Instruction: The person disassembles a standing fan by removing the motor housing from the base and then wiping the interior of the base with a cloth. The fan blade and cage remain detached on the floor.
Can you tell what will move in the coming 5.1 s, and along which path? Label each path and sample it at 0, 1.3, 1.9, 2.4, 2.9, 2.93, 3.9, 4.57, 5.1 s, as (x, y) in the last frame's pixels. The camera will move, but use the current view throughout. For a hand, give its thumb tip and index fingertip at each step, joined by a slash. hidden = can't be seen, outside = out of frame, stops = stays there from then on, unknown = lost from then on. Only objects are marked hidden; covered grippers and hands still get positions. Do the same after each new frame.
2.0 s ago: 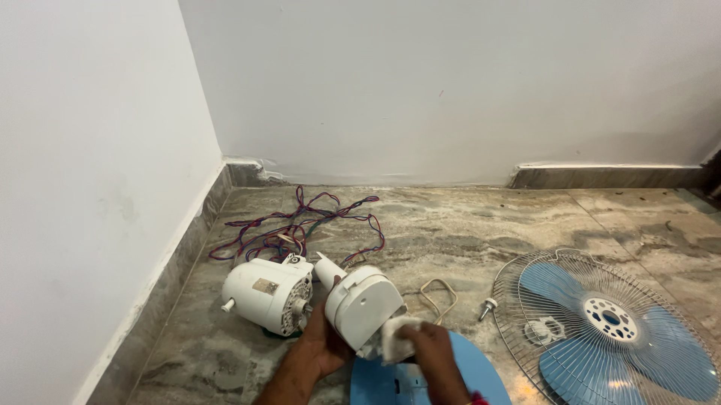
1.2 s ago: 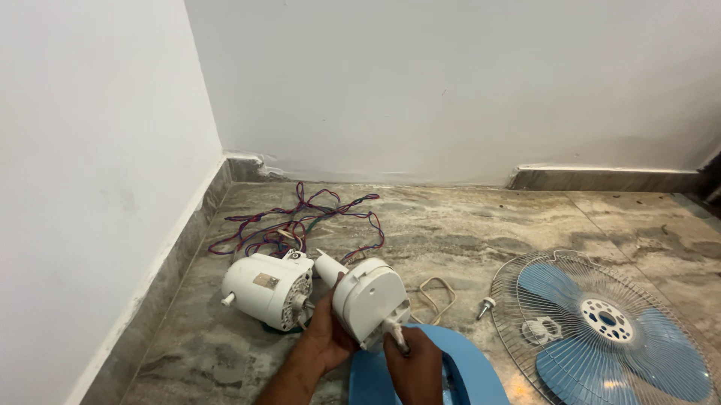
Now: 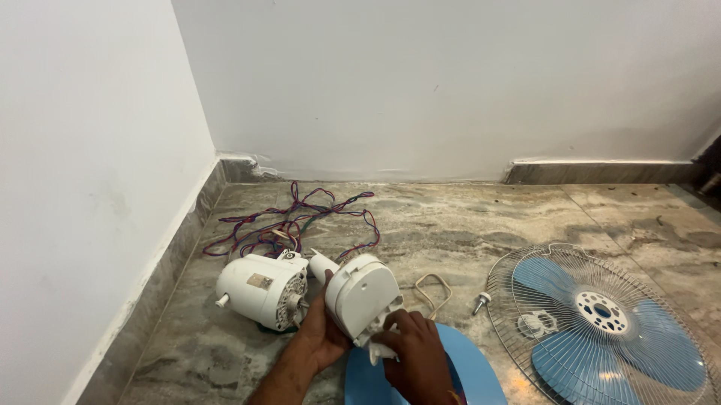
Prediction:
white cleaning cloth: (381, 349) (376, 339) (431, 312) (394, 319) (432, 313) (432, 311) (423, 311) (419, 309) (406, 317)
right hand: (394, 364)/(373, 339) (368, 344)/(373, 338) (424, 311)/(430, 301) (402, 332)/(398, 300) (430, 309)/(422, 312) (428, 309)/(425, 309) (421, 307)/(415, 312) (414, 302)/(410, 315) (404, 310)/(401, 326)

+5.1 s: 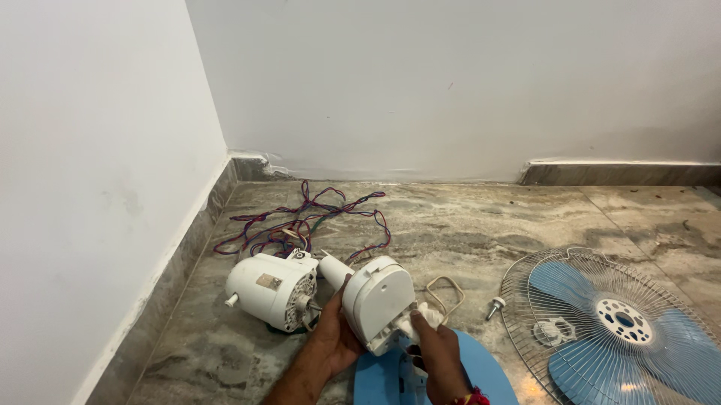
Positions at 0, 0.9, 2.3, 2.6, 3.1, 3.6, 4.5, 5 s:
white cleaning cloth: (417, 321) (422, 306) (412, 315) (415, 317) (423, 311) (408, 318) (416, 322) (393, 349)
right hand: (415, 313)/(411, 330) (413, 312)/(426, 312) (408, 315)/(415, 300) (408, 318)/(410, 299) (423, 315)/(421, 300) (403, 321)/(410, 317) (411, 322)/(416, 315) (394, 332)/(395, 331)

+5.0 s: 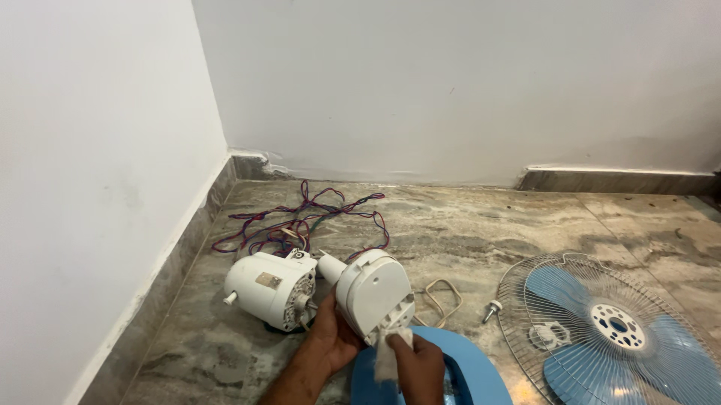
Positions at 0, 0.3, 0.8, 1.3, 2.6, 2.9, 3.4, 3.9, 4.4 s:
white cleaning cloth: (390, 351) (392, 344) (383, 351) (407, 321) (397, 350) (394, 353) (380, 376) hidden hidden
right hand: (391, 335)/(392, 333) (390, 333)/(395, 330) (381, 343)/(380, 335) (402, 323)/(407, 317) (392, 338)/(394, 334) (390, 342)/(392, 341) (388, 359)/(385, 347) (426, 399)/(425, 371) outside/(359, 399)

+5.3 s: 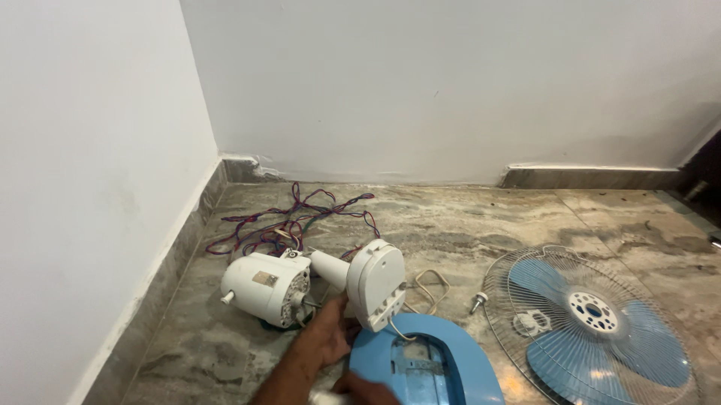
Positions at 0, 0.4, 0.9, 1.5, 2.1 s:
white cleaning cloth: (327, 398) (414, 351) (400, 351) (397, 359) (399, 358)
left hand: (349, 291)/(361, 298) (364, 313)/(373, 318) (370, 342)/(377, 318) (378, 357)/(376, 311) (378, 359)/(375, 313)
right hand: (344, 403)/(342, 387) (424, 361)/(423, 347) (403, 368)/(402, 338) (409, 376)/(396, 360) (414, 368)/(391, 348)

